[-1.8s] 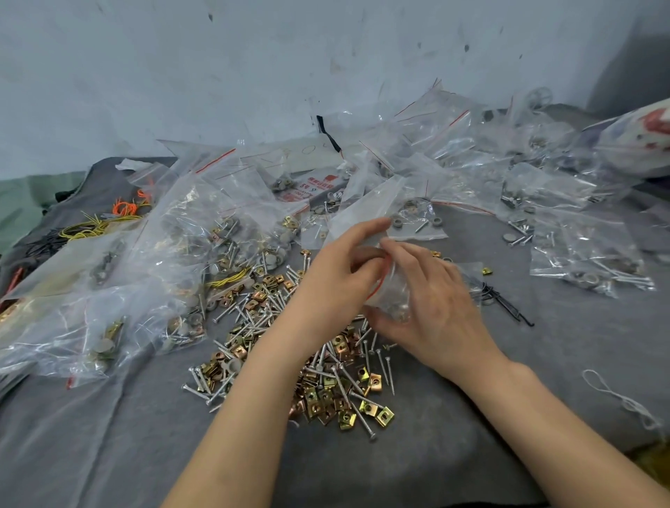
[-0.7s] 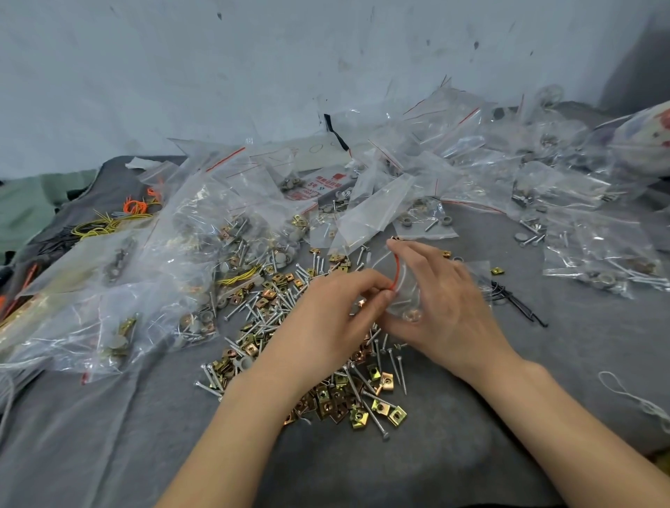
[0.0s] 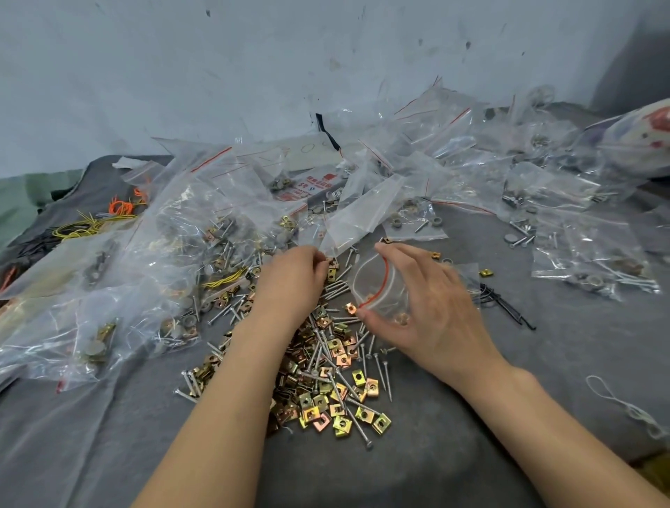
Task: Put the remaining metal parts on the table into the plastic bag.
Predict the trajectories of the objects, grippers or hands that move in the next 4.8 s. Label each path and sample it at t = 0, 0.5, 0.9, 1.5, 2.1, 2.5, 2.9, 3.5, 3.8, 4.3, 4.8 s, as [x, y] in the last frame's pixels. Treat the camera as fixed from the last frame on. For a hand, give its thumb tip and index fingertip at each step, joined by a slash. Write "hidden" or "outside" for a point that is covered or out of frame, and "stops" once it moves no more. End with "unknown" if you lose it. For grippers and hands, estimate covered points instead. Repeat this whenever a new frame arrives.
small brass clip nut: hidden [296, 253] [273, 264] [277, 258] [300, 285] hidden hidden hidden hidden hidden hidden
left hand: [324, 259]/[323, 258] [294, 253]/[304, 254] [270, 273]/[279, 249] [273, 262]/[286, 257] [307, 258]/[320, 236] [383, 271]/[392, 238] [326, 242]/[340, 234] [363, 272]/[372, 277] [329, 271]/[332, 260] [337, 265]/[345, 255] [309, 275]/[321, 263]

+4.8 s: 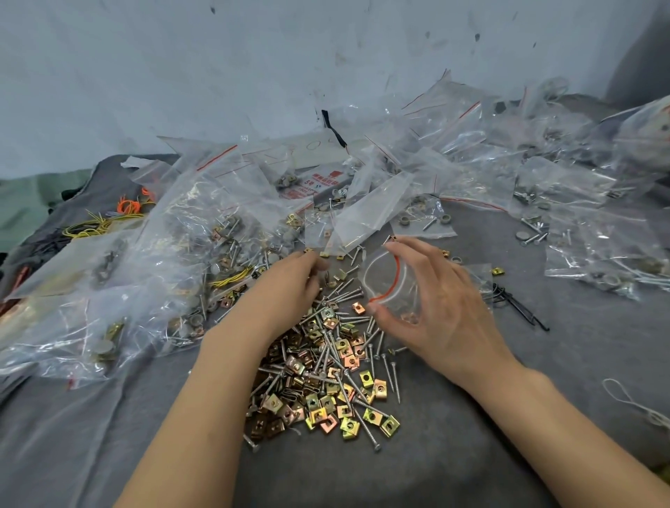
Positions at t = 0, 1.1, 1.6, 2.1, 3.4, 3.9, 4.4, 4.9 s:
left hand: [315, 274]/[327, 262] [318, 265]/[314, 268] [314, 276]/[316, 280] [309, 264]/[320, 240] [381, 260]/[397, 259] [330, 275]/[333, 270] [330, 270]/[334, 271] [321, 264]/[340, 249]

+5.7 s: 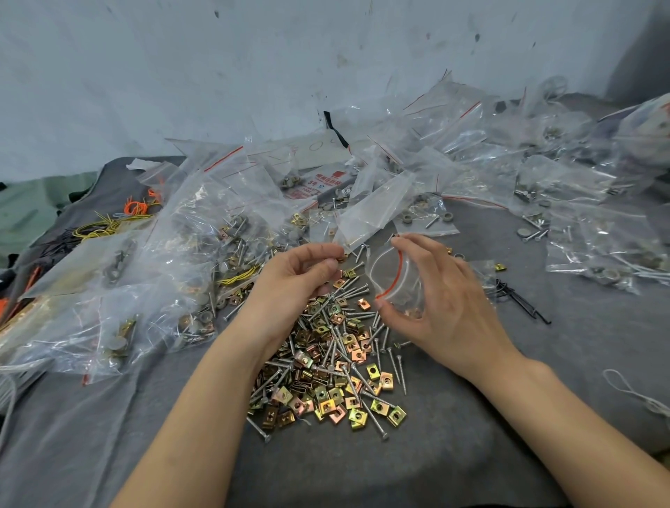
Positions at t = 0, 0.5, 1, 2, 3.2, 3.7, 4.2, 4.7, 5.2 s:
clear zip bag with red seal: [412, 283] [412, 282] [411, 283] [409, 282] [477, 253] [475, 258] [496, 247] [472, 247] [457, 237]
left hand: [335, 265]/[344, 251] [337, 259]/[342, 247] [387, 248]/[389, 234] [329, 264]/[331, 260] [313, 276]/[314, 271] [410, 296]/[409, 284] [415, 311]/[415, 297] [378, 303]/[391, 300] [367, 295]/[383, 289]
right hand: [379, 300]/[396, 238] [379, 301]/[395, 238] [379, 301]/[396, 238] [375, 310]/[393, 239] [470, 211]/[497, 178] [444, 240]/[490, 190] [506, 197]/[528, 171] [447, 226]/[482, 178] [429, 236]/[458, 186]

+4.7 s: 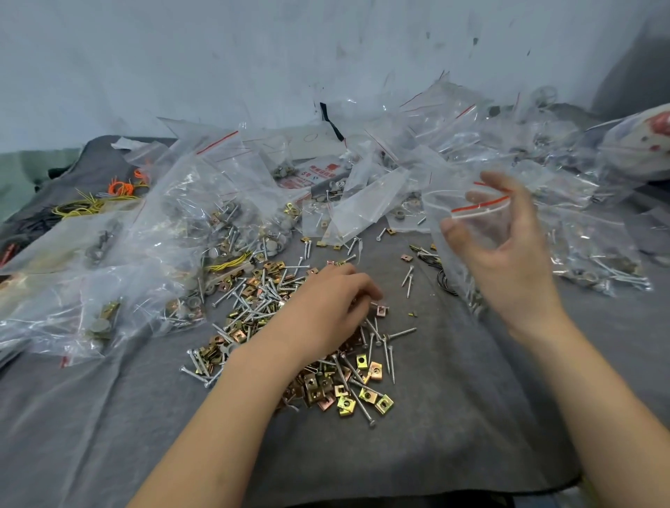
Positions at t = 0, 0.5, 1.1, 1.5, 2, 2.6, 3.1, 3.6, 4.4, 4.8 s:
clear zip bag with red seal: [465, 243] [451, 232] [437, 231] [422, 235] [406, 251] [408, 255] [404, 253] stops
small brass clip nut: hidden hidden hidden [352, 258] [334, 232] [379, 245] hidden hidden hidden hidden
left hand: [370, 294]/[382, 292] [359, 286]/[375, 281] [393, 300]/[394, 297] [346, 255]/[358, 254] [325, 232]/[338, 229] [375, 242]/[383, 237] [334, 204]/[348, 199] [343, 282]/[362, 278] [330, 245]/[343, 243] [322, 242]/[342, 247]
right hand: [442, 221]/[479, 175] [424, 229]/[454, 182] [410, 246]/[438, 192] [399, 256]/[425, 193] [381, 270]/[403, 205] [377, 278]/[397, 210] stops

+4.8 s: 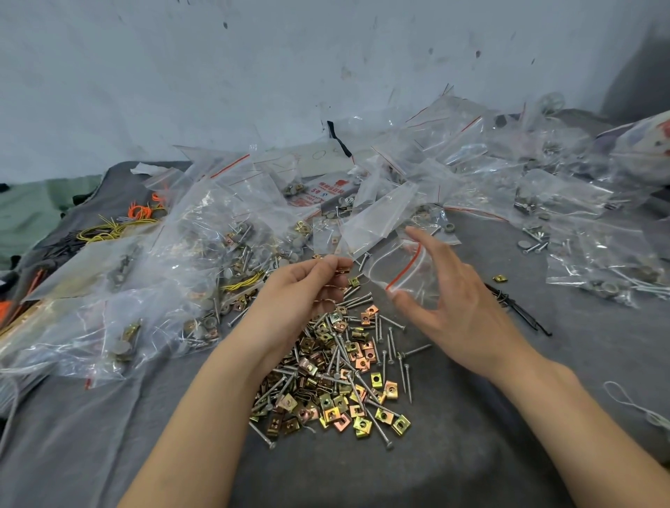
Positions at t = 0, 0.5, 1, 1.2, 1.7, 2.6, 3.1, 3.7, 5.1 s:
small brass clip nut: [342, 269] [346, 269] [353, 274] [356, 264] hidden hidden hidden hidden hidden
small brass clip nut: hidden hidden hidden hidden hidden hidden [357, 289] [357, 273] [374, 257]
left hand: [333, 261]/[354, 266] [340, 273]/[350, 263] [349, 284]/[356, 266] [350, 271]/[359, 258] [393, 241]/[400, 223] [371, 312]/[367, 309] [356, 293]/[358, 289] [351, 275]/[363, 262] [372, 258]/[371, 264]
right hand: [390, 294]/[406, 228] [391, 293]/[407, 226] [395, 293]/[408, 227] [395, 296]/[406, 229] [398, 287]/[412, 223] [398, 289]/[413, 226] [400, 289]/[413, 226] [397, 298]/[398, 244] [392, 302]/[397, 248]

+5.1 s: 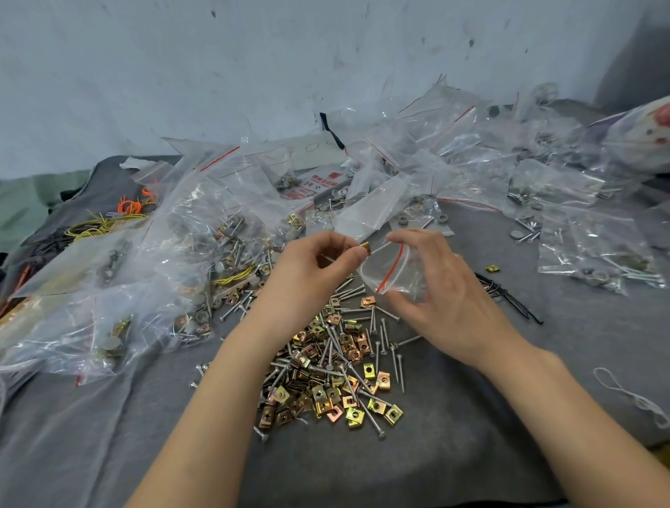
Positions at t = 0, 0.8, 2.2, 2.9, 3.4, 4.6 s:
clear zip bag with red seal: [399, 271] [421, 245] [407, 255] [414, 246] stops
left hand: [363, 249]/[362, 255] [320, 180]/[332, 162] [372, 220]/[377, 215] [338, 256]/[343, 249] [338, 279]/[345, 272] [336, 257]/[343, 245]
right hand: [385, 293]/[389, 238] [404, 277]/[424, 196] [391, 282]/[408, 206] [400, 272]/[420, 197] [396, 272]/[416, 200] [395, 272]/[412, 199]

